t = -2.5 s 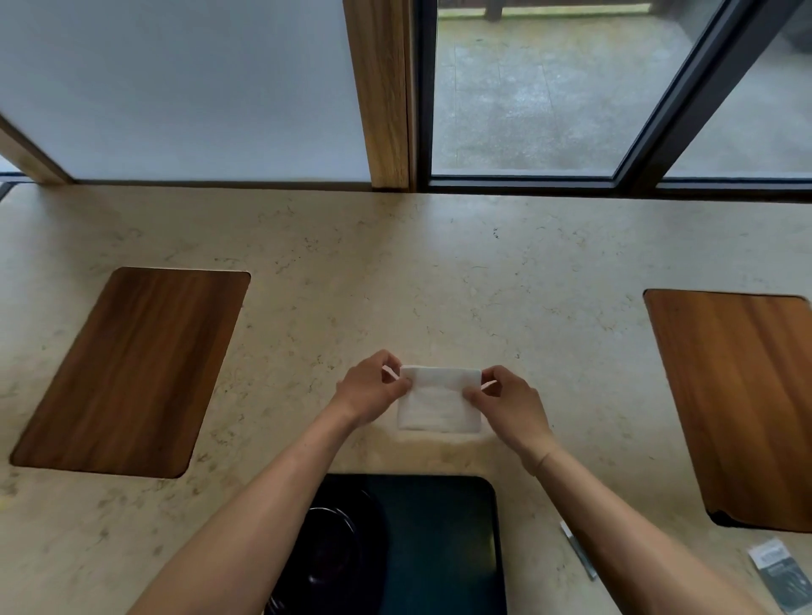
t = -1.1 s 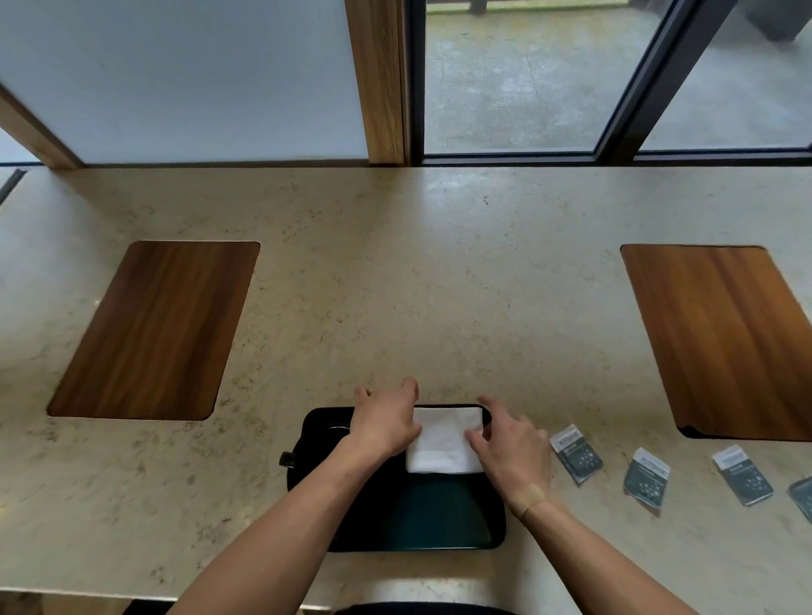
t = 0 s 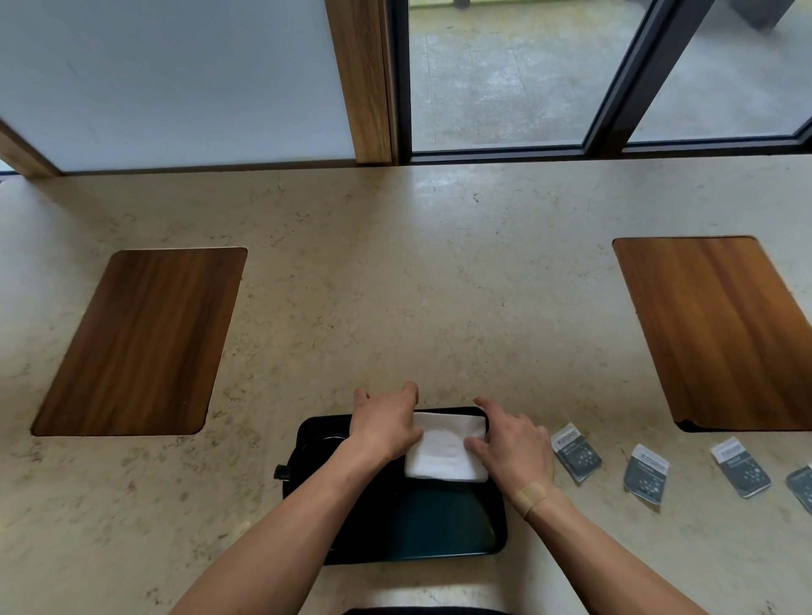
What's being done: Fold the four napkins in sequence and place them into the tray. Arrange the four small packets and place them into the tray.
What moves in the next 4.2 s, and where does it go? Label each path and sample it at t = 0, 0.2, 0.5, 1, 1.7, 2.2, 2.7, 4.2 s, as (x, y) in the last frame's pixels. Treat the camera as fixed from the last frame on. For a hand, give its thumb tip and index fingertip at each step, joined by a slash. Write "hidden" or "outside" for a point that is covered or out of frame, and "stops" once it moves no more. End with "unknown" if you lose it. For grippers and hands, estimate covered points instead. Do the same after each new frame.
small grey-green packet with white top: (576, 453) (576, 453) (576, 453) (576, 453) (576, 453) (582, 450) (588, 454) (757, 468)
small grey-green packet with white top: (647, 476) (647, 476) (647, 476) (647, 476) (647, 476) (643, 473) (640, 479) outside
left hand: (413, 421)/(410, 400) (412, 420)/(409, 400) (431, 404)/(423, 389) (543, 427)/(532, 408) (591, 451)/(563, 422) (584, 452)/(558, 426) (581, 453)/(574, 434) (754, 461)/(739, 446)
right hand: (469, 426)/(480, 388) (468, 426)/(479, 388) (482, 425)/(498, 391) (597, 442)/(609, 414) (670, 470)/(669, 443) (641, 470)/(648, 449) (638, 470)/(642, 456) outside

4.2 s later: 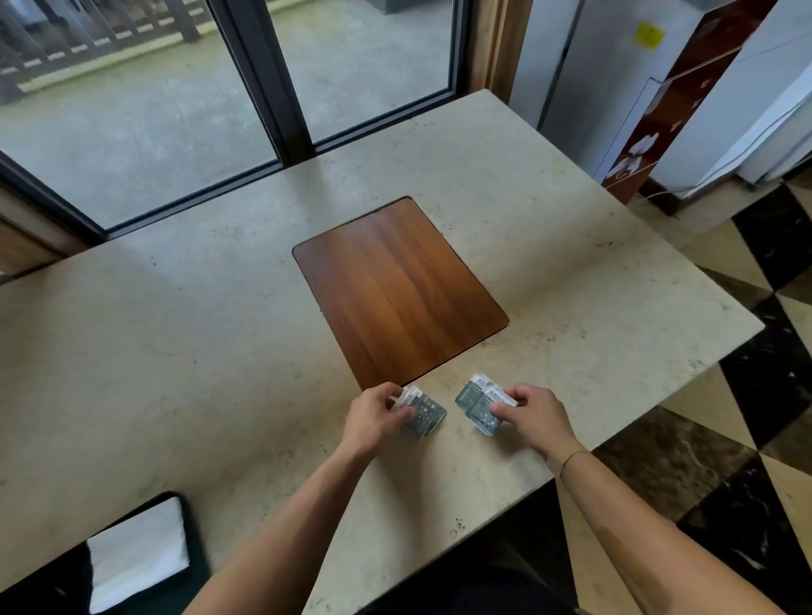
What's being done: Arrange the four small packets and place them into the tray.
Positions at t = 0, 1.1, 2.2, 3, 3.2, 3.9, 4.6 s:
small grey-green packet with white top: (420, 411) (425, 411) (424, 416) (278, 498) (214, 548) outside outside
small grey-green packet with white top: (483, 401) (479, 398) (476, 406) (353, 462) (301, 496) (174, 611) (188, 604)
left hand: (415, 406)/(409, 397) (421, 403)/(406, 392) (420, 407)/(411, 397) (280, 492)/(277, 479) (222, 539)/(217, 524) outside outside
right hand: (490, 404)/(494, 399) (481, 392)/(495, 384) (476, 400)/(478, 395) (346, 463)/(346, 453) (293, 496)/(292, 489) (168, 607)/(166, 599) (178, 600)/(177, 586)

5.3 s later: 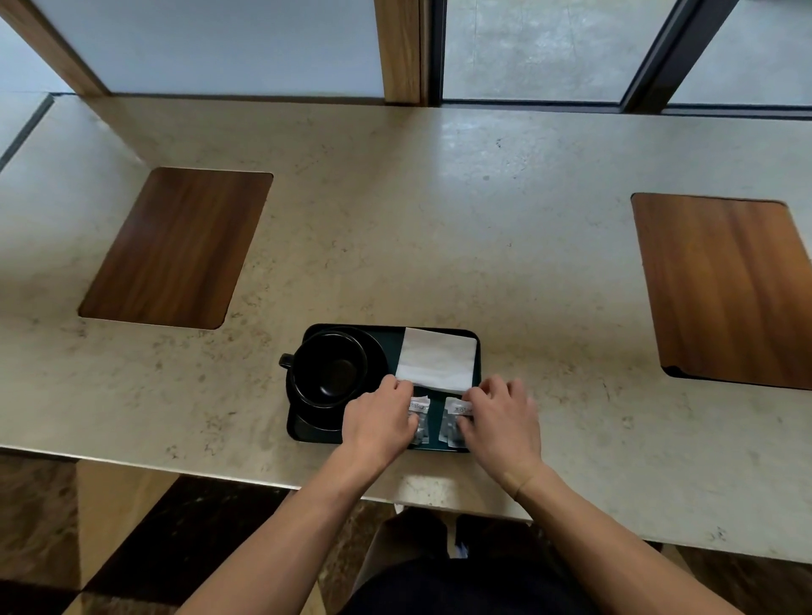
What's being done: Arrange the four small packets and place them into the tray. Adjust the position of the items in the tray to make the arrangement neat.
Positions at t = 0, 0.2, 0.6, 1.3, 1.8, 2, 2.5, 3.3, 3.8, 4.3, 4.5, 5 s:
left hand: (416, 406)/(405, 393) (418, 408)/(405, 390) (417, 410)/(405, 389) (417, 411)/(407, 388) (416, 408)/(410, 382) (416, 405)/(409, 382) (347, 421)/(332, 399) (263, 386)/(259, 364) (289, 389)/(283, 358) (294, 386)/(291, 355) (293, 373)/(297, 343) (302, 347)/(310, 329)
right hand: (458, 410)/(468, 397) (459, 411)/(469, 395) (456, 413)/(466, 398) (458, 413)/(465, 391) (458, 407)/(464, 384) (459, 403)/(466, 379) (433, 404)/(431, 371) (379, 402)/(390, 366) (369, 402)/(384, 360) (374, 404)/(387, 365) (380, 422)/(391, 385) (367, 452)/(375, 417)

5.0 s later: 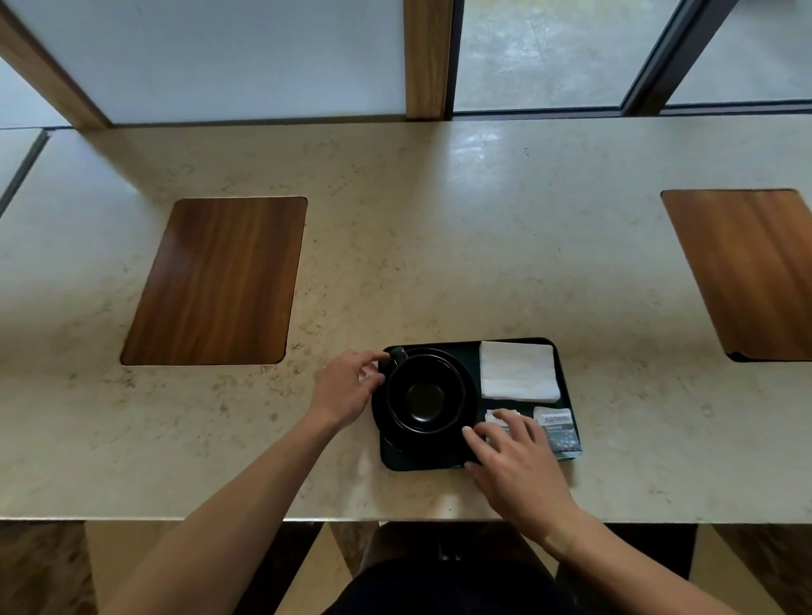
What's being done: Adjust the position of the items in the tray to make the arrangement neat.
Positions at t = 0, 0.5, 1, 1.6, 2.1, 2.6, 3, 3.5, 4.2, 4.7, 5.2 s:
left hand: (384, 373)/(388, 353) (394, 443)/(372, 397) (387, 430)/(375, 387) (384, 367)/(407, 344) (377, 399)/(374, 366) (391, 436)/(374, 392) (385, 423)/(376, 382) (374, 392)/(388, 357) stops
right hand: (474, 474)/(474, 436) (470, 395)/(450, 348) (469, 397)/(455, 356) (477, 461)/(478, 420) (491, 405)/(488, 361) (470, 397)/(443, 343) (472, 407)/(455, 347) (466, 423)/(473, 378) (469, 408)/(473, 377) stops

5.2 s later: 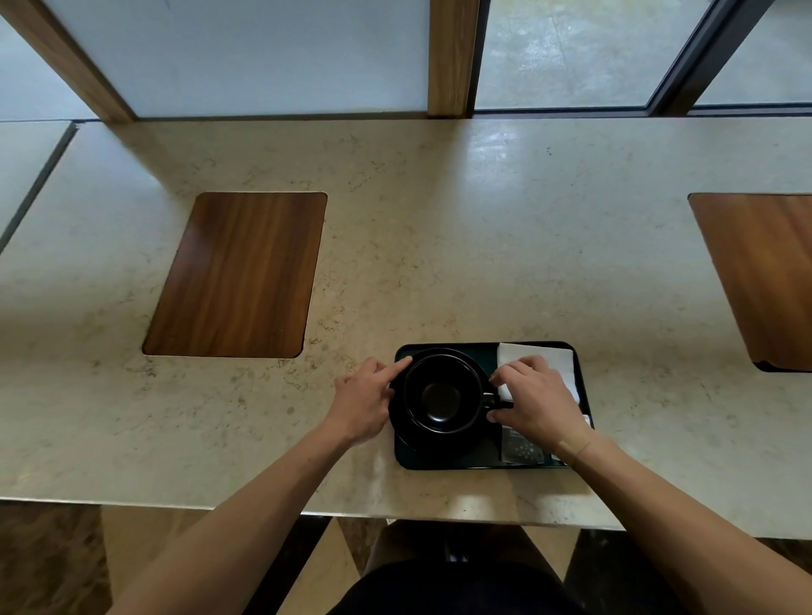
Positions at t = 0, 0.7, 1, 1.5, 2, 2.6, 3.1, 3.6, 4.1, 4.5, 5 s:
left hand: (389, 385)/(406, 351) (390, 390)/(405, 357) (392, 385)/(400, 356) (444, 358)/(446, 339) (536, 353)/(531, 329) (525, 374)/(523, 347) (515, 381)/(515, 360) (517, 376)/(512, 358) (524, 378)/(515, 357) (524, 385)/(517, 364) (525, 385)/(517, 364)
right hand: (484, 409)/(489, 376) (486, 412)/(489, 379) (494, 414)/(495, 375) (552, 397)/(559, 368) (615, 379)/(616, 353) (575, 393)/(578, 369) (560, 402)/(562, 377) (561, 401)/(563, 377) (560, 394)/(562, 370) (561, 398)/(561, 378) (558, 401)/(560, 376)

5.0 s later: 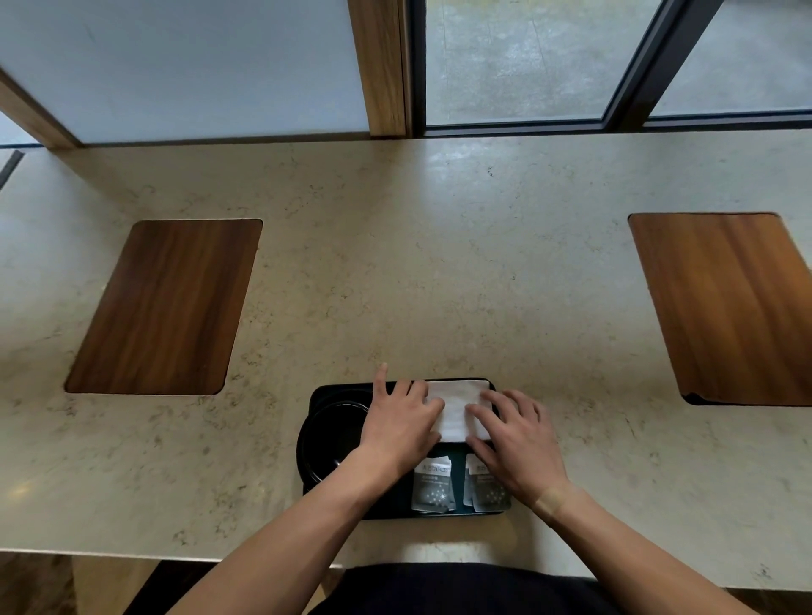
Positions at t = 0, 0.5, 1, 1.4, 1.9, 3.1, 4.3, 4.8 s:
left hand: (437, 425)/(434, 401) (426, 454)/(430, 433) (404, 545)/(403, 534) (396, 529)/(400, 499) (398, 532)/(404, 498) (407, 516)/(401, 502) (463, 487)/(462, 468) (461, 489)/(461, 471)
right hand: (472, 440)/(476, 414) (472, 477)/(471, 447) (482, 544)/(476, 504) (475, 550)/(474, 502) (476, 561)/(467, 506) (439, 495)/(440, 451) (489, 502)/(491, 441) (487, 504)/(492, 445)

